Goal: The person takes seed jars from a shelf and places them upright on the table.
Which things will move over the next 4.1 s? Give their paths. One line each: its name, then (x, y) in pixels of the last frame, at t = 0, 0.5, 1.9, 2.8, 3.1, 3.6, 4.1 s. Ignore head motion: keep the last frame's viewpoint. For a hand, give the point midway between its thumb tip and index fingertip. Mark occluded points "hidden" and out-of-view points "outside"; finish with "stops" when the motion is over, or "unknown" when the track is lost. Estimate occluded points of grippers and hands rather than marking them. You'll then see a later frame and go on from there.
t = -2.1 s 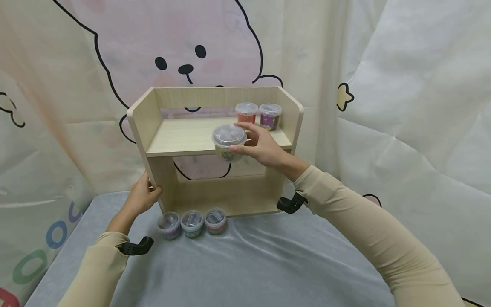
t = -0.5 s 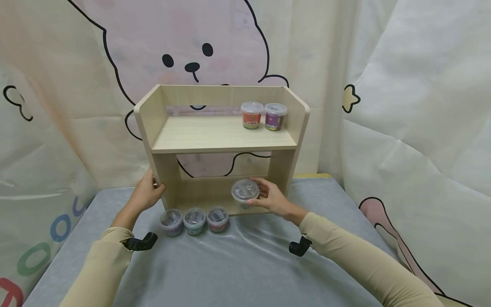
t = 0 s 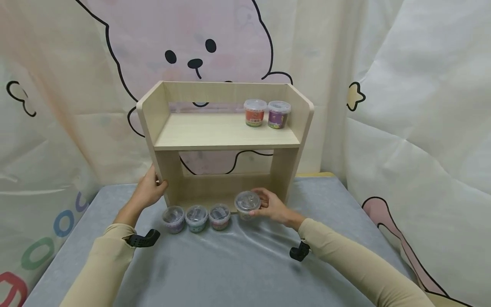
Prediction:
wide clear seed jar with green label: (248, 206) (248, 213) (247, 217) stops
right hand: (253, 203) (253, 210) (259, 195) (266, 145) (267, 131) (263, 116) (264, 108)

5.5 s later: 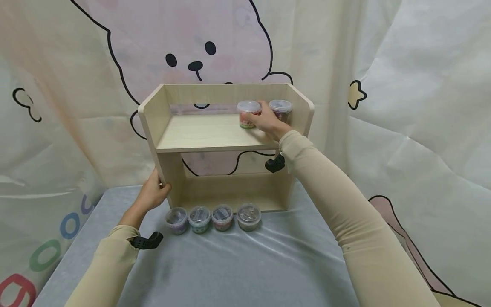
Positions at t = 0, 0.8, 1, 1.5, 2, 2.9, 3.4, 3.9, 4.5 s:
seed jar with red label: (249, 114) (248, 116) (253, 118) (257, 126) (261, 141) (270, 171) (271, 183) (274, 195) (275, 211)
right hand: (252, 105) (253, 107) (257, 109) (262, 118) (267, 134) (277, 168) (277, 181) (281, 194) (279, 210)

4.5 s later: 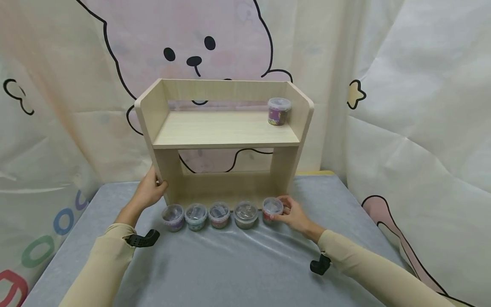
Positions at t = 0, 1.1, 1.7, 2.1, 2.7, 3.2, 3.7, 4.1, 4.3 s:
seed jar with purple label: (278, 112) (278, 112) (278, 112) (278, 112) (278, 112) (274, 110) (273, 109) (265, 109) (264, 112)
right hand: (277, 208) (283, 198) (287, 162) (286, 125) (280, 109) (282, 98) (276, 101) (269, 100) (268, 104)

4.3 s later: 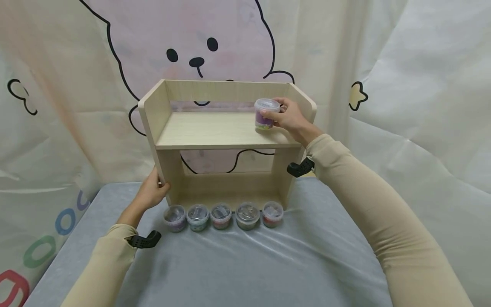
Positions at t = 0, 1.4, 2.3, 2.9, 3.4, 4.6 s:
seed jar with purple label: (266, 113) (294, 135) (304, 169) (303, 189) (300, 201) (293, 213)
right hand: (270, 105) (301, 124) (310, 162) (310, 184) (307, 198) (300, 210)

